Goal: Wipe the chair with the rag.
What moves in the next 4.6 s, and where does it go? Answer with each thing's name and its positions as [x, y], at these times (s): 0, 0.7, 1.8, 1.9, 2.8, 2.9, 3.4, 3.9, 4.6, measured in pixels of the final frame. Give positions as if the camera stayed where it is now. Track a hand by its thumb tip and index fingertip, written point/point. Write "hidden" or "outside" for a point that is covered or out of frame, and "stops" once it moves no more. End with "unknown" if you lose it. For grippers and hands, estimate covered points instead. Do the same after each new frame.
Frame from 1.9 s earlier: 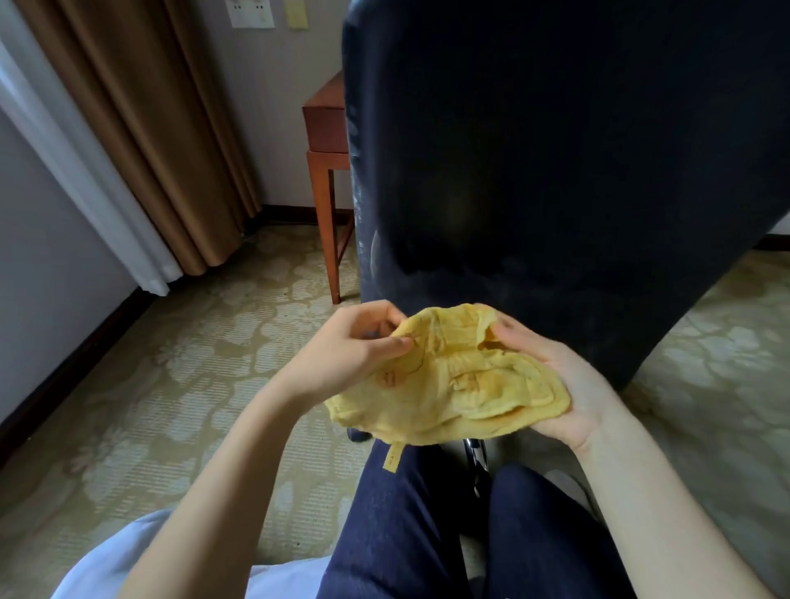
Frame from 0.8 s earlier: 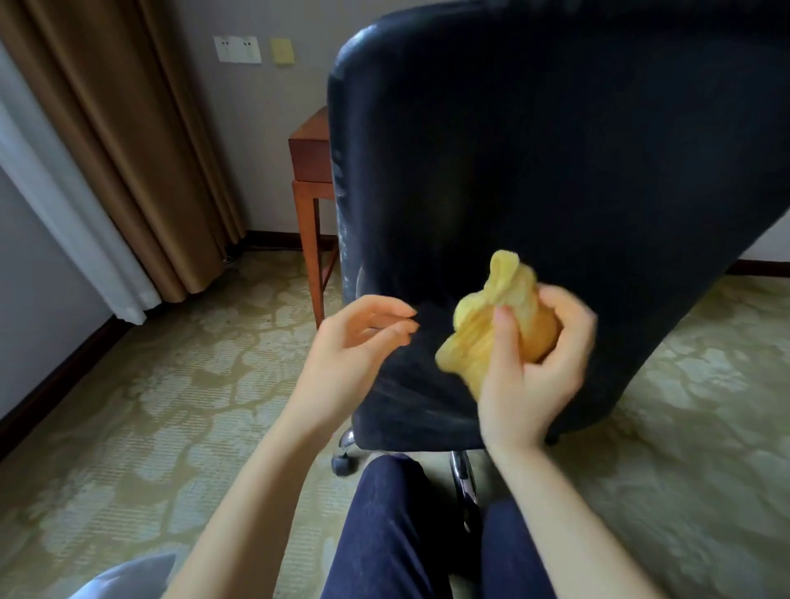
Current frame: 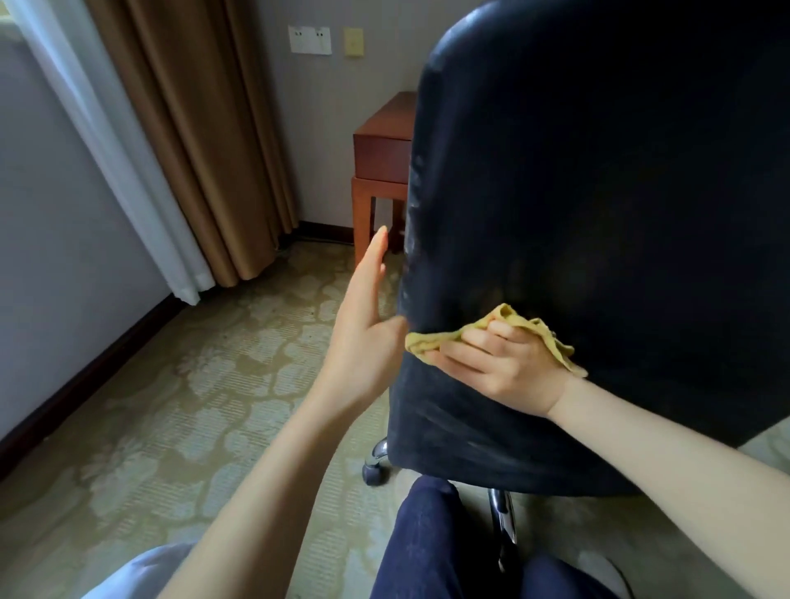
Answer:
yellow rag: [496, 329] [539, 218] [544, 315] [568, 300] [467, 274] [464, 304] [589, 340] [515, 247] [590, 371]
black swivel office chair: [586, 247] [600, 271] [616, 271] [624, 277] [566, 242] [567, 242] [610, 245] [594, 228] [603, 212]
left hand: [399, 320]/[387, 225] [404, 327]/[439, 234] [400, 324]/[427, 240] [404, 328]/[431, 250] [360, 336]/[379, 276] [370, 326]/[385, 260] [408, 314]/[378, 246] [408, 315]/[376, 243] [442, 338]/[394, 255]
right hand: [455, 341]/[434, 335] [507, 191]/[472, 177] [505, 333]/[478, 337] [521, 298]/[492, 306] [406, 291]/[391, 279] [413, 323]/[389, 311] [561, 346]/[522, 356] [483, 235]/[467, 230] [559, 390]/[526, 392]

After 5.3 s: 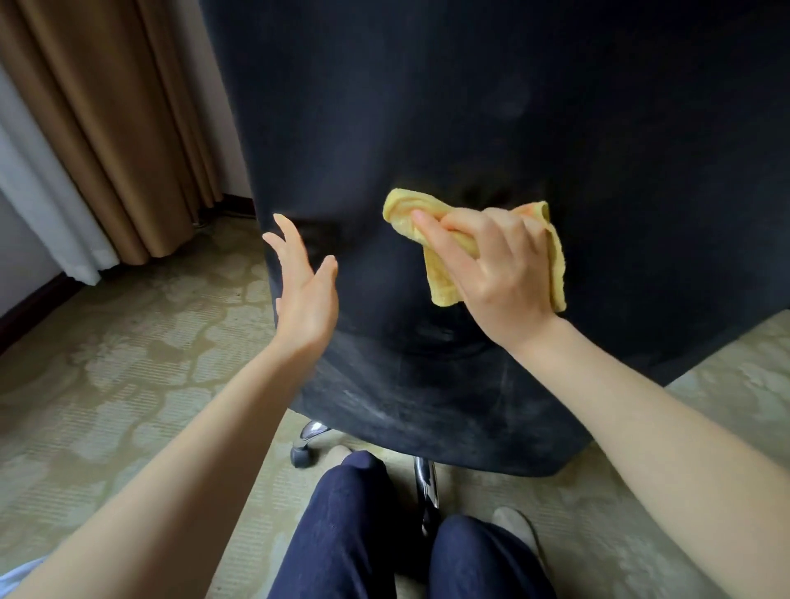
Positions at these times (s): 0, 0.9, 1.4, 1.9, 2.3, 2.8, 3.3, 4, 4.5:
yellow rag: [467, 241] [553, 312] [477, 280] [474, 378] [565, 375] [527, 311] [519, 410] [642, 319] [564, 432]
black swivel office chair: [488, 173] [493, 184] [470, 211] [462, 219] [475, 210] [481, 234] [500, 231] [526, 222] [518, 240]
left hand: [324, 251]/[275, 205] [394, 309]/[353, 229] [403, 318]/[366, 233] [364, 299]/[334, 214] [404, 349]/[382, 251] [426, 344]/[392, 254] [418, 352]/[388, 255] [421, 345]/[386, 252] [424, 347]/[389, 252]
right hand: [454, 223]/[422, 209] [532, 317]/[496, 308] [455, 277]/[427, 258] [458, 406]/[438, 394] [552, 373]/[515, 371] [510, 297]/[483, 282] [492, 428]/[469, 412] [614, 294]/[589, 283] [553, 421]/[524, 414]

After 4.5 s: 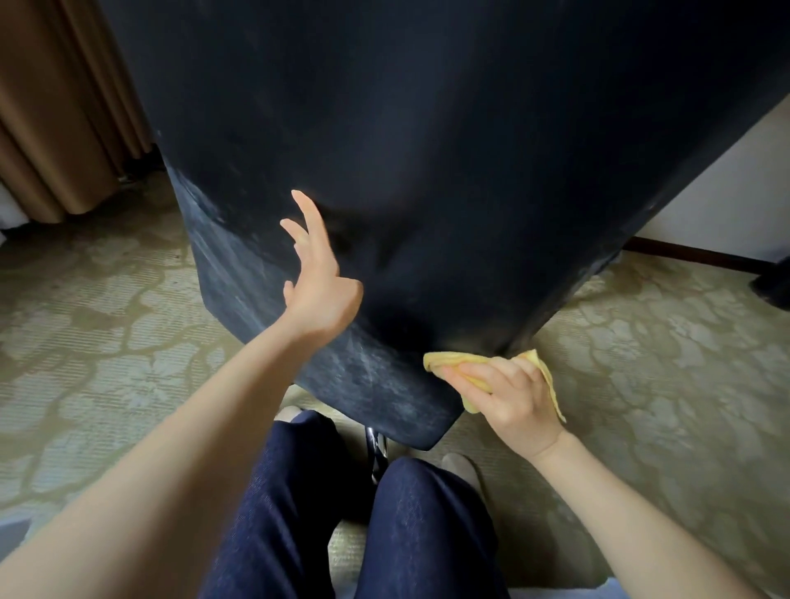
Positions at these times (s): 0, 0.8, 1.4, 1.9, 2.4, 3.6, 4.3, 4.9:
yellow rag: [484, 371] [555, 308] [477, 400] [387, 473] [322, 441] [375, 278] [405, 383] [416, 330]
black swivel office chair: [413, 154] [421, 148] [419, 165] [345, 200] [345, 200] [343, 206] [355, 212] [368, 222]
left hand: [342, 290]/[297, 185] [389, 336]/[369, 226] [377, 343]/[376, 235] [389, 402]/[405, 408] [318, 386]/[324, 401] [318, 390]/[330, 384] [303, 325]/[303, 233] [323, 332]/[310, 240]
right hand: [474, 361]/[447, 356] [550, 294]/[543, 274] [463, 406]/[438, 391] [385, 427]/[385, 387] [347, 442]/[364, 416] [389, 316]/[358, 298] [412, 401]/[412, 408] [413, 344]/[401, 345]

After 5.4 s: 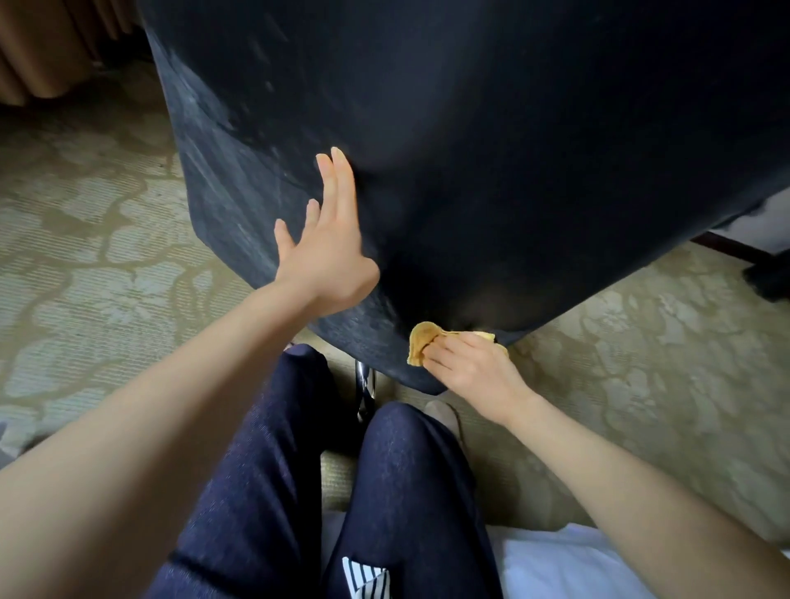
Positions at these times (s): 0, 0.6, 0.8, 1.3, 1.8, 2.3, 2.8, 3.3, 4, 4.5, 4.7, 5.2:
yellow rag: [439, 338] [543, 302] [501, 335] [486, 345] [469, 156] [358, 99] [358, 263] [418, 184] [308, 238] [425, 291] [424, 219] [281, 131]
black swivel office chair: [444, 130] [480, 146] [468, 155] [448, 162] [402, 68] outside [340, 58] [321, 73] [358, 117] [380, 87] [367, 74] [343, 112]
left hand: [344, 267]/[338, 148] [359, 307]/[354, 194] [363, 307]/[357, 194] [359, 303]/[354, 191] [336, 273]/[338, 169] [271, 206]/[270, 98] [266, 230]/[252, 120] [288, 227]/[292, 124] [273, 266]/[250, 191] [291, 253]/[294, 154] [294, 253]/[300, 156] [246, 256]/[243, 176]
right hand: [437, 360]/[432, 361] [542, 321]/[521, 317] [503, 350]/[485, 348] [488, 357]/[475, 363] [466, 191]/[439, 198] [358, 127]/[348, 149] [365, 278]/[362, 290] [424, 202]/[403, 213] [317, 262]/[311, 264] [443, 317]/[420, 306] [439, 252]/[413, 247] [298, 178]/[278, 167]

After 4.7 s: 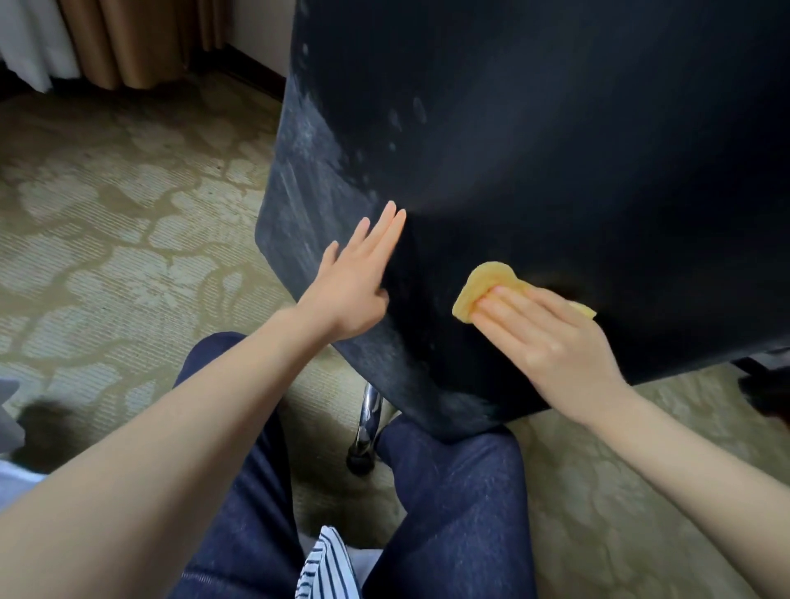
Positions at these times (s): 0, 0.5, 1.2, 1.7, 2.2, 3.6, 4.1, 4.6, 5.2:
yellow rag: [500, 284] [390, 183] [450, 358] [525, 279] [409, 64] [522, 230] [348, 25] [337, 208] [440, 301]
black swivel office chair: [525, 179] [490, 197] [513, 204] [535, 187] [515, 174] [559, 160] [522, 170] [496, 189] [538, 172]
left hand: [370, 287]/[399, 206] [322, 279]/[338, 210] [373, 288]/[411, 203] [391, 298]/[423, 219] [364, 283]/[413, 206] [393, 273]/[432, 191] [301, 239]/[335, 228] [299, 204]/[322, 135] [347, 228]/[394, 121]
right hand: [508, 316]/[483, 306] [394, 225]/[376, 211] [470, 393]/[449, 371] [522, 309]/[497, 292] [407, 117]/[388, 92] [520, 259]/[490, 241] [342, 75]/[327, 48] [339, 232]/[317, 203] [452, 330]/[436, 316]

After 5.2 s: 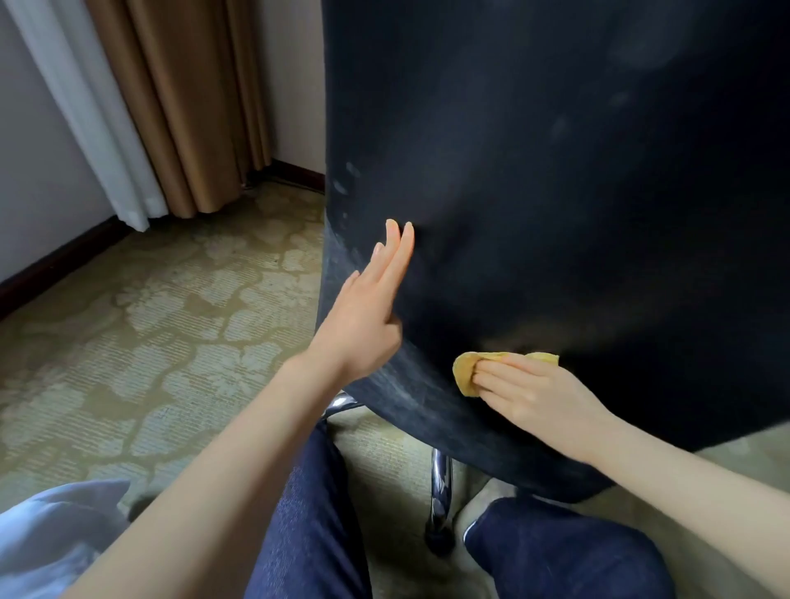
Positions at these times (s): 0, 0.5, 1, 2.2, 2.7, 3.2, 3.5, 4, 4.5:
yellow rag: [486, 367] [386, 110] [315, 226] [421, 182] [308, 200] [373, 319] [419, 371] [454, 281] [328, 245]
black swivel office chair: [555, 235] [533, 232] [482, 250] [502, 235] [459, 242] [468, 255] [494, 250] [506, 230] [456, 245]
left hand: [383, 318]/[409, 222] [339, 318]/[346, 234] [286, 315]/[271, 238] [344, 325]/[352, 236] [302, 318]/[294, 267] [325, 310]/[324, 227] [362, 319]/[362, 232] [333, 266]/[322, 205] [275, 193]/[329, 204]
right hand: [503, 395]/[484, 383] [398, 158]/[368, 141] [326, 263]/[314, 243] [439, 215]/[407, 209] [309, 234]/[306, 229] [359, 348]/[355, 340] [454, 409]/[438, 398] [469, 308]/[442, 302] [340, 268]/[332, 262]

